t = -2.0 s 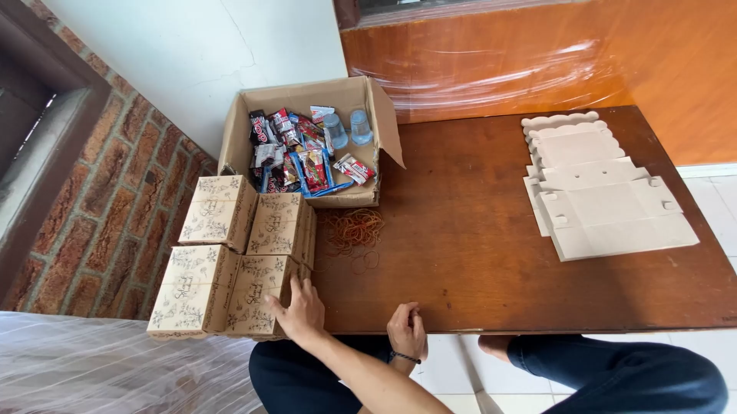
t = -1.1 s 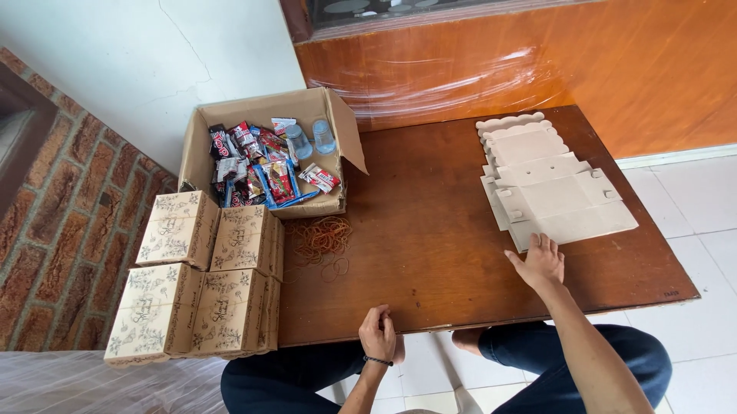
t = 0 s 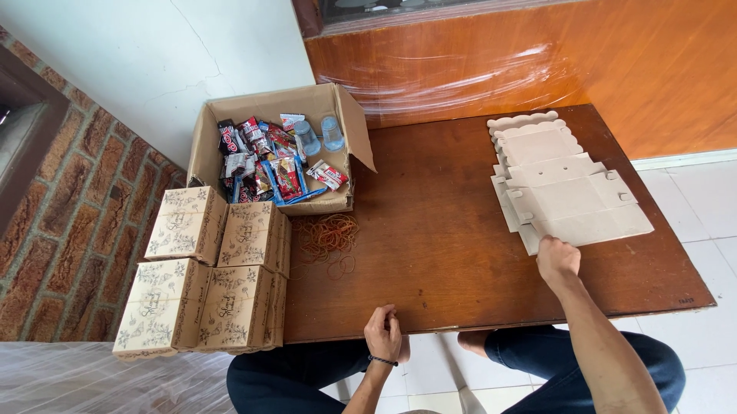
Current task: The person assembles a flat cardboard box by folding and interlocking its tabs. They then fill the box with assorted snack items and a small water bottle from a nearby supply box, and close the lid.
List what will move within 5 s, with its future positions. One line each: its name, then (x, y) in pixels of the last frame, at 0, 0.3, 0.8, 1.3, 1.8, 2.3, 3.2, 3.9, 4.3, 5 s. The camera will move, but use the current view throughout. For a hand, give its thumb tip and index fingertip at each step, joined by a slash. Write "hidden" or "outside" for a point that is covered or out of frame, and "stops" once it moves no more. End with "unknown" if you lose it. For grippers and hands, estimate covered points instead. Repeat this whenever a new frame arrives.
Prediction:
kraft cardboard snack box blank with scalloped lid: (558, 181) (558, 182) (558, 181) (560, 180) (576, 176) (570, 182) (580, 162) (403, 237) (397, 239) (404, 241)
left hand: (389, 314)/(395, 308) (389, 314)/(395, 308) (390, 313)/(394, 308) (390, 314)/(394, 308) (391, 315)/(395, 309) (484, 285)/(485, 257) (528, 217)/(527, 196) (365, 265)/(382, 265) (365, 299)/(363, 289) (392, 312)/(383, 289)
right hand: (547, 252)/(548, 254) (556, 237)/(565, 249) (603, 210)/(602, 215) (598, 195)/(598, 212) (652, 192)/(652, 192) (596, 190)/(605, 190) (631, 159)/(636, 167) (376, 301)/(372, 302) (436, 286)/(471, 273) (434, 301)/(438, 282)

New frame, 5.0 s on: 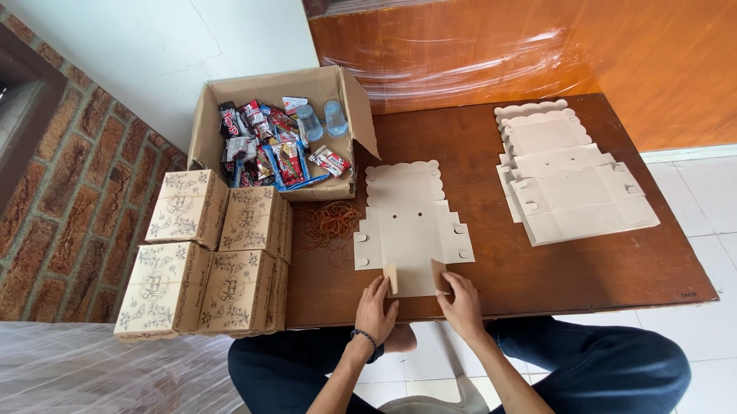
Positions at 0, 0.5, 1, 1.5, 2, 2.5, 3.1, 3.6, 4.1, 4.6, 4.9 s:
kraft cardboard snack box blank with scalloped lid: (409, 229) (409, 230) (411, 243) (410, 245) (411, 244) (408, 240) (410, 238) (408, 238) (407, 239) (415, 240) (415, 241)
left hand: (395, 300)/(387, 277) (408, 314)/(393, 279) (403, 323)/(395, 292) (403, 326)/(398, 293) (403, 324)/(397, 289) (392, 301)/(394, 288) (389, 293)/(358, 269) (387, 291)/(369, 264) (395, 293)/(375, 256) (398, 296)/(390, 241) (396, 295)/(392, 242)
right hand: (438, 290)/(442, 271) (430, 310)/(434, 279) (437, 324)/(435, 294) (440, 325)/(436, 296) (439, 326)/(442, 292) (452, 293)/(487, 262) (437, 294)/(472, 267) (439, 289)/(482, 252) (437, 284)/(456, 263) (438, 289)/(438, 240) (437, 293)/(435, 242)

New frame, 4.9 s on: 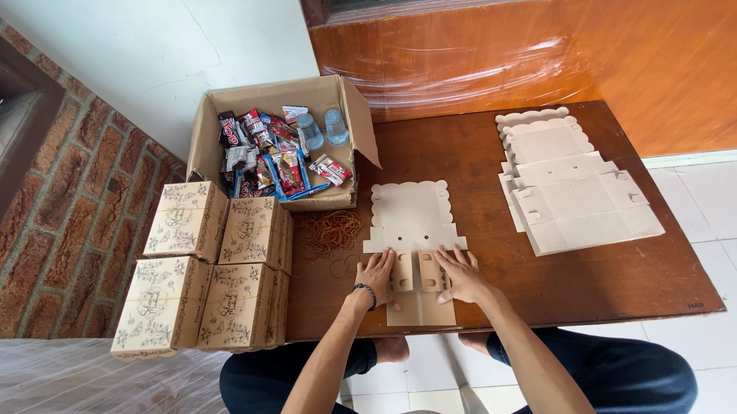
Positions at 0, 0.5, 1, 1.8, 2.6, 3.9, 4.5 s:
left hand: (396, 307)/(392, 252) (400, 312)/(391, 277) (390, 284)/(387, 288) (390, 283)/(363, 260) (377, 273)/(366, 247) (389, 281)/(382, 233) (391, 279)/(388, 250)
right hand: (437, 304)/(434, 252) (438, 306)/(439, 276) (439, 289)/(439, 287) (435, 282)/(471, 246) (437, 269)/(460, 237) (434, 270)/(439, 234) (433, 278)/(436, 247)

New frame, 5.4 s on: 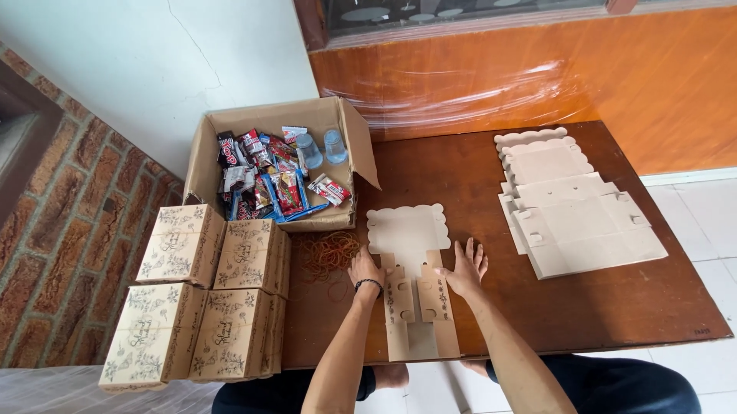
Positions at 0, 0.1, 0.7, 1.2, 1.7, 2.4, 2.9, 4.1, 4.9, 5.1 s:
left hand: (391, 271)/(367, 248) (390, 271)/(368, 247) (391, 272)/(385, 243) (390, 267)/(384, 222) (392, 272)/(384, 239) (372, 333)/(380, 299) (401, 368)/(410, 349) (396, 349)/(395, 325) (389, 315)/(381, 320) (388, 312)/(381, 313)
right hand: (435, 270)/(456, 244) (433, 271)/(452, 242) (436, 271)/(432, 233) (429, 276)/(426, 220) (430, 272)/(430, 240) (462, 329)/(466, 298) (456, 370)/(442, 342) (451, 358)/(448, 323) (442, 313)/(450, 316) (440, 312)/(448, 314)

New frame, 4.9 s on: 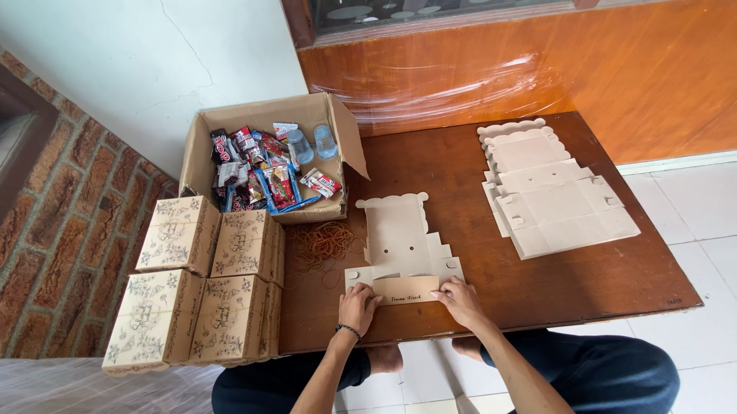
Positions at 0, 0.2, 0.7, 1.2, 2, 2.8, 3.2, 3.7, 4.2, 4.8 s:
kraft cardboard snack box blank with scalloped lid: (401, 255) (401, 255) (401, 253) (402, 253) (402, 250) (401, 252) (401, 252) (401, 250) (408, 273) (409, 288)
left hand: (382, 297)/(374, 302) (380, 295)/(374, 296) (382, 297)/(382, 285) (398, 298)/(383, 280) (398, 301)/(388, 278) (399, 300)/(390, 278) (399, 300)/(390, 278) (400, 300)/(391, 279) (402, 301)/(393, 287) (395, 300)/(387, 268)
right hand: (431, 292)/(439, 295) (430, 292)/(437, 294) (433, 293)/(429, 281) (412, 288)/(411, 276) (369, 264)/(358, 247) (391, 232)/(403, 206) (424, 225)/(438, 206) (425, 223)/(430, 225) (441, 273)/(426, 267) (456, 296)/(430, 285)

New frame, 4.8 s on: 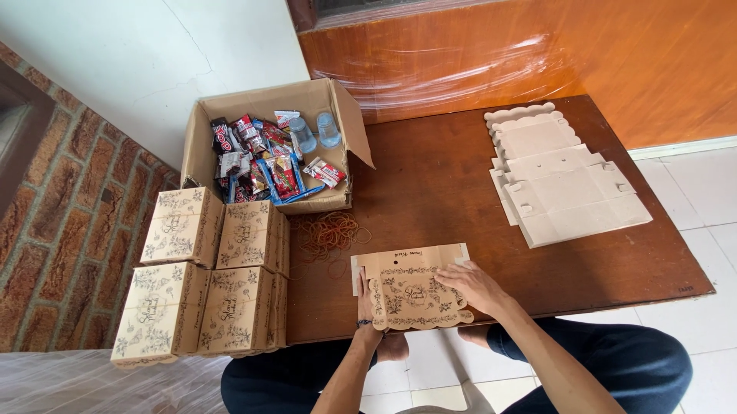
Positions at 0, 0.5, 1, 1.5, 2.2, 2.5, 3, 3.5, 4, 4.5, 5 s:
kraft cardboard snack box blank with scalloped lid: (415, 282) (413, 282) (412, 283) (411, 282) (410, 282) (415, 286) (412, 266) (409, 259) (413, 264) stops
left hand: (401, 295)/(392, 262) (354, 320)/(346, 286) (337, 342)/(326, 305) (337, 344)/(321, 306) (408, 307)/(385, 273) (416, 311)/(393, 277) (406, 301)/(400, 282) (406, 301)/(400, 284) (403, 300)/(399, 287) stops
right hand: (462, 288)/(435, 278) (454, 278)/(438, 266) (422, 265)/(430, 251) (398, 264)/(405, 253) (369, 301)/(376, 280) (427, 337)/(408, 297) (437, 250)/(419, 247) (430, 236)/(416, 234) (416, 281)/(407, 254) (414, 261)/(426, 237) (396, 251)/(408, 230)

